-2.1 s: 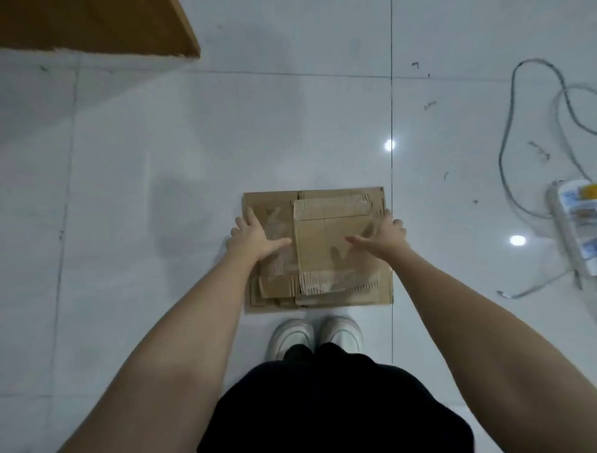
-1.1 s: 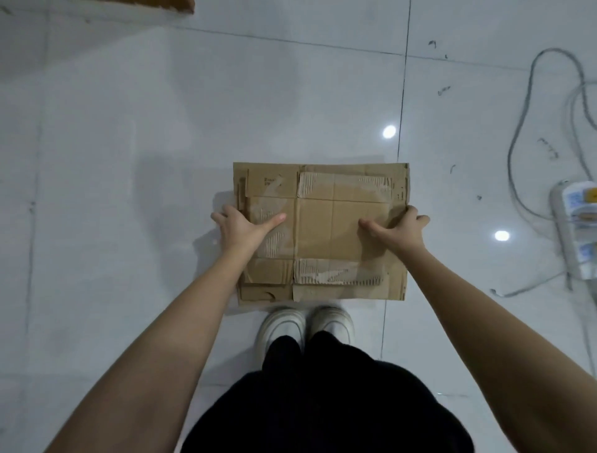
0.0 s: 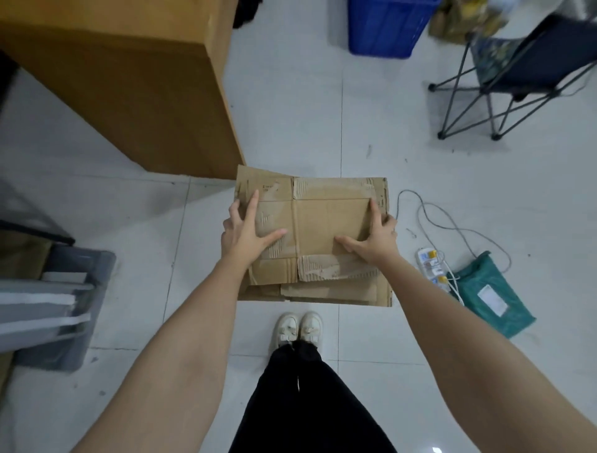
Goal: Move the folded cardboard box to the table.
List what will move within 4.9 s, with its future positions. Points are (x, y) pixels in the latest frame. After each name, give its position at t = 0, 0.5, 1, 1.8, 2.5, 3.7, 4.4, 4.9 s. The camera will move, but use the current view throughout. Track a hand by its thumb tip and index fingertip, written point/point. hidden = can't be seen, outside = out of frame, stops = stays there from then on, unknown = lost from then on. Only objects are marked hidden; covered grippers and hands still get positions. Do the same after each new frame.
small cardboard box: (312, 230) (304, 214) (310, 184) (343, 30) outside outside outside outside
stack of large flattened cardboard: (312, 240) (304, 221) (309, 191) (342, 39) outside outside outside outside
left hand: (286, 229)/(255, 190) (268, 214)/(239, 168) (277, 185)/(256, 137) (314, 31)/outside outside outside outside outside
right hand: (336, 235)/(374, 198) (328, 223)/(373, 181) (331, 198)/(369, 146) (356, 46)/(387, 2) outside outside outside outside

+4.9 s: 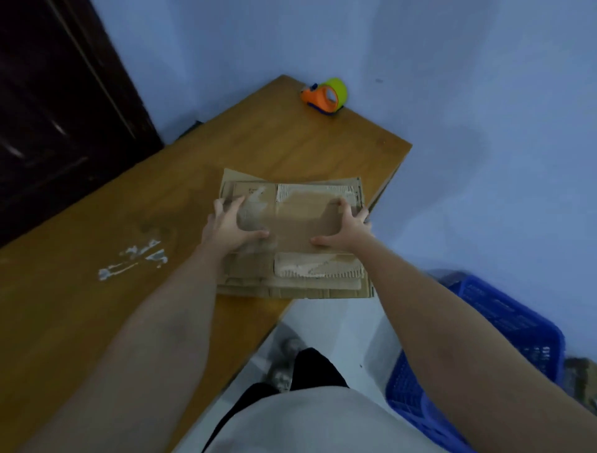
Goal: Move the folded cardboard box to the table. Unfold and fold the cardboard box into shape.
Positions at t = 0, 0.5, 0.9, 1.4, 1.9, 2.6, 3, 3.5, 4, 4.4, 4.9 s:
small cardboard box: (295, 230) (207, 230) (136, 320) (77, 403) (86, 404) (72, 387) (165, 307) (324, 253) (386, 219) (395, 172) (380, 135)
stack of large flattened cardboard: (295, 238) (212, 238) (139, 336) (64, 438) (73, 438) (199, 294) stops
left hand: (272, 230)/(242, 195) (181, 245)/(129, 227) (107, 352)/(29, 355) (37, 447)/outside (26, 445)/outside (13, 406)/outside (121, 308)/(63, 318) (306, 243)/(255, 235) (379, 211)/(330, 196) (390, 162)/(345, 155) (371, 127)/(331, 132)
right hand: (311, 241)/(342, 199) (228, 231)/(236, 176) (160, 312)/(153, 248) (108, 392)/(112, 313) (105, 391)/(122, 317) (89, 369)/(136, 305) (184, 298)/(230, 250) (344, 253)/(381, 229) (402, 223)/(429, 211) (410, 174)/(435, 164) (395, 132)/(411, 119)

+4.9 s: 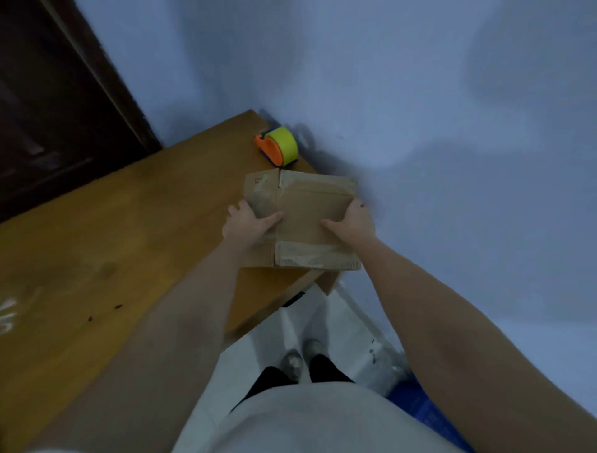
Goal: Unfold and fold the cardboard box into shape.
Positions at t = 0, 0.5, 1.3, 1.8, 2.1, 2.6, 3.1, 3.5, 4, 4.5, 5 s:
small cardboard box: (300, 219) (219, 220) (158, 229) (160, 232) (154, 234) (133, 229) (153, 235) (151, 234) (145, 236) stops
left hand: (284, 210)/(245, 204) (195, 217)/(158, 237) (130, 227)/(104, 244) (125, 239)/(102, 246) (124, 243)/(104, 248) (119, 247)/(88, 243) (146, 270)/(103, 260) (67, 261)/(52, 250) (80, 243)/(50, 227) (92, 254)/(61, 228) (103, 260)/(63, 224)
right hand: (321, 219)/(354, 201) (237, 210)/(256, 181) (181, 211)/(211, 183) (175, 221)/(201, 207) (173, 219)/(188, 198) (175, 227)/(178, 195) (210, 226)/(196, 216) (203, 195)/(191, 187) (174, 197)/(169, 176) (175, 208)/(170, 183) (178, 228)/(168, 192)

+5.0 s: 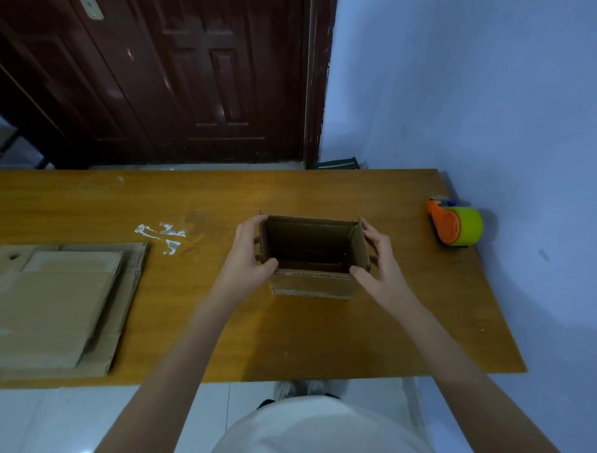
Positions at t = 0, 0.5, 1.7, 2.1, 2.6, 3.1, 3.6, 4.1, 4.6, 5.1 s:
small cardboard box: (312, 257) (313, 253) (319, 255) (319, 254) (320, 255) (320, 255) (318, 256) (319, 252) (317, 240) (314, 257)
left hand: (276, 258)/(268, 214) (281, 255)/(274, 199) (290, 265)/(291, 241) (285, 250)/(271, 216) (287, 249)/(288, 229) (287, 237)/(288, 234) (286, 228)/(252, 225) (287, 235)/(273, 221) (283, 252)/(272, 223) (282, 294)/(271, 269)
right hand: (348, 268)/(356, 231) (346, 265)/(353, 226) (352, 262)/(348, 231) (350, 259)/(372, 205) (352, 256)/(353, 231) (357, 239)/(353, 238) (355, 233)/(373, 225) (357, 237)/(359, 223) (358, 246)/(358, 221) (347, 294)/(349, 279)

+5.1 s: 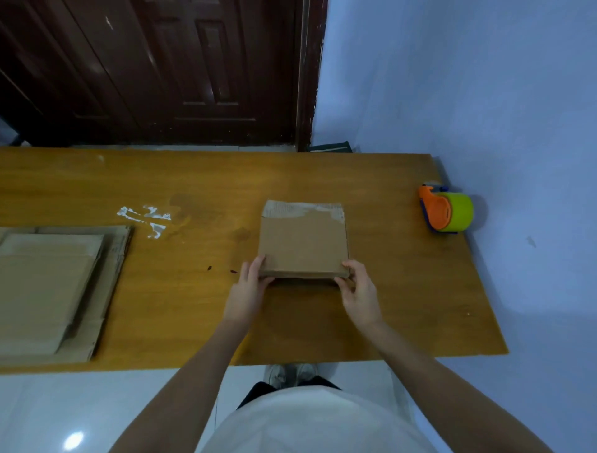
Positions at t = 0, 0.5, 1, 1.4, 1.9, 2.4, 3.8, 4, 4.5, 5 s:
small cardboard box: (304, 242) (303, 249) (301, 247) (302, 248) (304, 248) (304, 248) (304, 253) stops
left hand: (271, 278)/(260, 254) (268, 269)/(263, 255) (269, 263)/(264, 266) (272, 263)/(261, 259) (277, 288)/(269, 223) (271, 281)/(272, 245) (273, 284)/(257, 264) (271, 288)/(257, 264) (246, 251)/(259, 260) (261, 255)/(261, 266)
right hand: (337, 278)/(340, 264) (352, 250)/(343, 256) (340, 255)/(343, 261) (340, 252)/(346, 248) (324, 291)/(350, 231) (328, 280)/(337, 243) (323, 289)/(341, 251) (335, 291)/(337, 257) (346, 248)/(333, 260) (334, 264)/(342, 243)

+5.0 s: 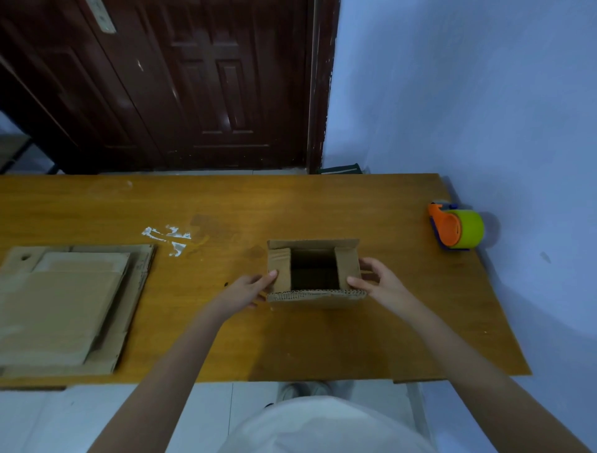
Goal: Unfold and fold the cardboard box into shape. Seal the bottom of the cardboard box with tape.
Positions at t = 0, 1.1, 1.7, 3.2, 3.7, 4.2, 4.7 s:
small cardboard box: (314, 273) (314, 273) (312, 274) hidden (323, 254) stops
orange tape dispenser with yellow-green tape: (457, 227) (457, 227) (457, 227) (457, 227) (455, 220) (452, 214) (404, 189)
left hand: (275, 271)/(275, 282) (279, 279)/(273, 266) (277, 276)/(256, 228) unknown
right hand: (345, 279)/(353, 259) (351, 278)/(351, 277) (345, 277)/(357, 225) unknown

